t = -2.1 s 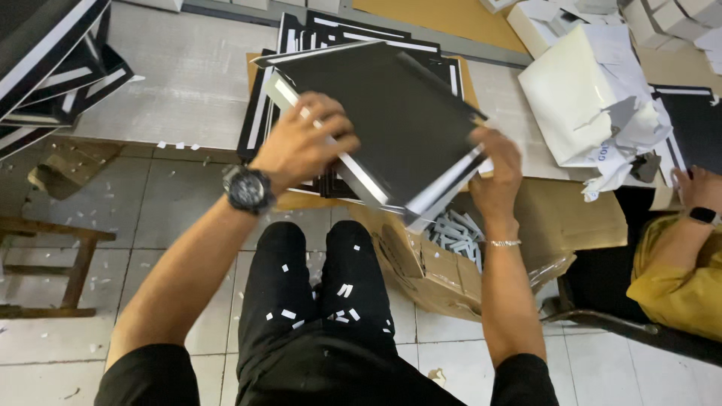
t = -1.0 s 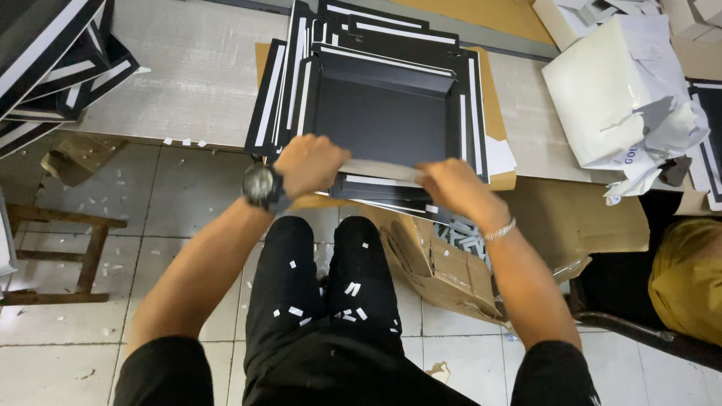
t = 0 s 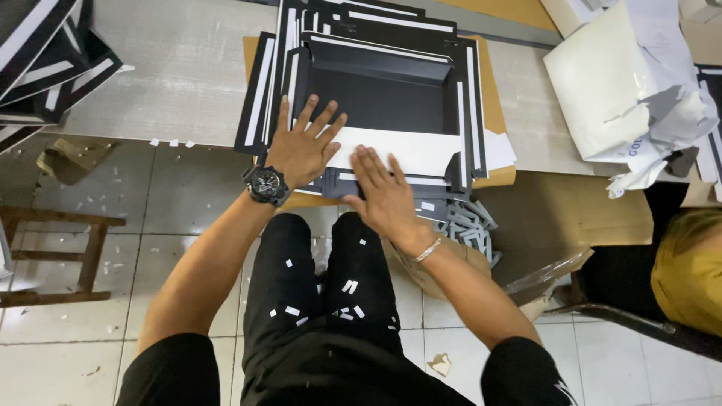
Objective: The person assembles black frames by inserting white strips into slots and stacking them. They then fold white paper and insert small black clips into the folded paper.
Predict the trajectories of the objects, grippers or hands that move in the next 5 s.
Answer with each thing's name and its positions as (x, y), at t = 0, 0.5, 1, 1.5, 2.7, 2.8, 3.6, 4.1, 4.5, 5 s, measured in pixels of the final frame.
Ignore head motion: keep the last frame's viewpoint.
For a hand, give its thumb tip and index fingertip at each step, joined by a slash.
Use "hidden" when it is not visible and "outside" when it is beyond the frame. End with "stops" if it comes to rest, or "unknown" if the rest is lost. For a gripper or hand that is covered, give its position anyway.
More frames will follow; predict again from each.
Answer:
left hand: (339, 144)/(344, 118) (349, 162)/(345, 115) (337, 149)/(337, 120) (335, 141)/(331, 129) (367, 148)/(367, 139) (365, 149)/(365, 144) (368, 149)/(371, 152) (349, 182)/(374, 164) (344, 202)/(347, 160) (347, 202)/(344, 156)
right hand: (340, 198)/(350, 154) (400, 175)/(418, 154) (369, 155)/(363, 130) (371, 154)/(370, 133) (408, 156)/(411, 140) (408, 158)/(411, 142) (423, 160)/(424, 158) (426, 191)/(416, 164) (407, 187)/(417, 161) (358, 186)/(367, 151)

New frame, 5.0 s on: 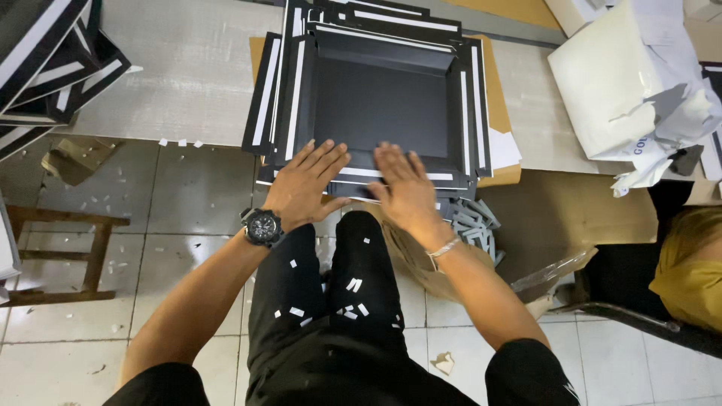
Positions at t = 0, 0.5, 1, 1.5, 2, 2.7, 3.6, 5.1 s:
left hand: (353, 201)/(350, 155) (347, 172)/(351, 154) (347, 175)/(346, 162) (346, 169)/(343, 165) (349, 198)/(349, 169) (346, 137)/(355, 125) (344, 139)/(346, 138) (329, 179)/(348, 152)
right hand: (365, 185)/(374, 151) (434, 172)/(430, 156) (391, 171)/(396, 166) (413, 173)/(422, 173) (393, 213)/(393, 180) (382, 143)/(382, 137) (408, 147)/(411, 142) (430, 172)/(440, 147)

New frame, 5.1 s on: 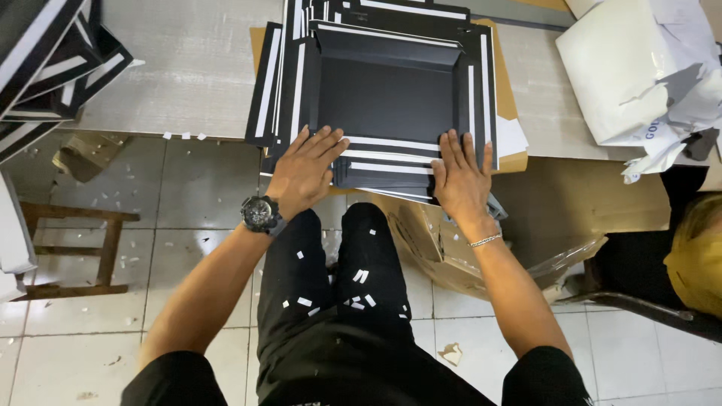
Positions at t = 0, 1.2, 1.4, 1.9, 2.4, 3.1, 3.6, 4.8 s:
black and white cardboard box blank: (386, 101) (376, 115) (376, 118) (355, 113) (311, 138) (329, 202) (297, 213) (172, 294)
left hand: (331, 169)/(349, 141) (308, 164)/(311, 163) (302, 168)/(306, 164) (287, 175)/(236, 149) (368, 163)/(383, 148) (406, 150)/(406, 141) (350, 174)/(350, 161) (183, 289)/(202, 246)
right hand: (433, 161)/(442, 135) (452, 178)/(461, 177) (454, 176)/(454, 179) (431, 173)/(438, 167) (462, 164)/(439, 149) (425, 153)/(422, 148) (363, 159)/(363, 160) (213, 280)/(214, 267)

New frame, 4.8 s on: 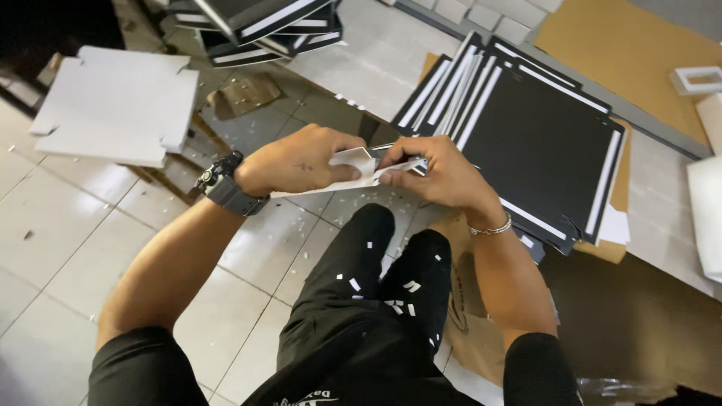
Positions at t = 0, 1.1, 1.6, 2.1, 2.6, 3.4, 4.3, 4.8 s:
black and white cardboard box blank: (344, 175) (302, 210) (325, 207) (346, 200) (346, 206) (339, 200) (343, 193) (378, 182)
left hand: (356, 174)/(374, 156) (350, 220)/(352, 207) (375, 217)/(371, 202) (323, 205)/(328, 185) (319, 214)/(325, 192) (365, 173)/(355, 171) (344, 165)/(338, 167) (370, 170)/(378, 172)
right hand: (379, 178)/(382, 171) (363, 233)/(370, 223) (375, 230)/(382, 221) (424, 197)/(419, 176) (380, 195)/(385, 189) (385, 167)/(383, 169) (444, 175)/(442, 188) (402, 177)/(406, 176)

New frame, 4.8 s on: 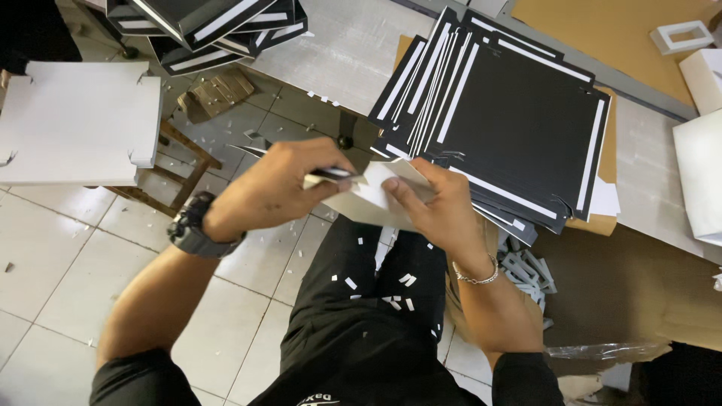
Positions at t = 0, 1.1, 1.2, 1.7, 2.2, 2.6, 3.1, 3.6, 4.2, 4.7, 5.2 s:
black and white cardboard box blank: (355, 192) (384, 212) (384, 212) (369, 215) (343, 176) (341, 211) (333, 240) (339, 254) (324, 217) (325, 222) (330, 231)
left hand: (345, 181)/(355, 182) (356, 236)/(351, 227) (356, 235)/(351, 228) (354, 225)/(345, 216) (254, 163)/(254, 158) (246, 204)/(281, 151) (373, 194)/(360, 190) (365, 214)/(369, 203) (338, 196)/(348, 190) (335, 216)/(343, 221) (341, 231)/(344, 239)
right hand: (381, 183)/(385, 181) (378, 211)/(390, 217) (377, 214)/(389, 218) (367, 212)/(377, 215) (438, 188)/(457, 145) (415, 186)/(412, 185) (392, 183)/(393, 181) (390, 192)/(389, 196) (371, 200)/(370, 189) (360, 229)/(363, 209) (363, 243)/(370, 229)

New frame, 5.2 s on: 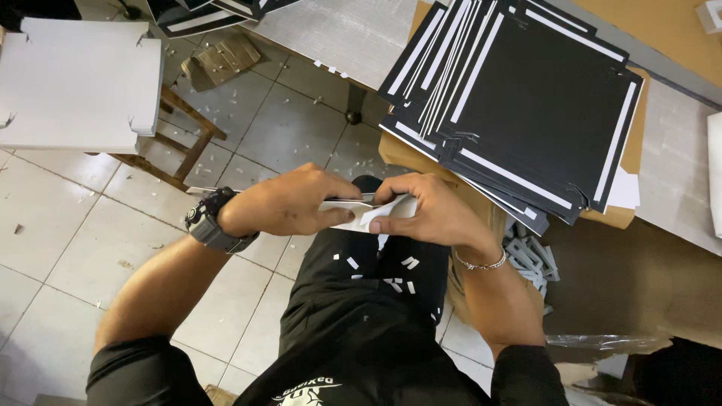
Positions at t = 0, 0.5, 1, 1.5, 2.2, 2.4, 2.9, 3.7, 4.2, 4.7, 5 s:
black and white cardboard box blank: (333, 212) (320, 206) (335, 219) (350, 193) (336, 203) (336, 204) (339, 206) (340, 206) (348, 184) (372, 203) (380, 210)
left hand: (345, 213)/(348, 221) (361, 229)/(357, 231) (356, 221)/(358, 221) (287, 188)/(302, 172) (364, 183)/(358, 166) (368, 180)/(360, 163) (374, 185)/(364, 172) (372, 183)/(363, 170) (339, 203)/(347, 187) (349, 227)/(355, 212) (348, 234)/(346, 218)
right hand: (368, 227)/(376, 211) (368, 243)/(377, 227) (391, 207)/(384, 184) (432, 171)/(434, 154) (407, 168)/(423, 150) (376, 179)/(374, 175) (379, 174)/(381, 179) (375, 176)/(378, 179) (379, 180)/(383, 177) (380, 202)/(401, 199) (381, 212)/(402, 208)

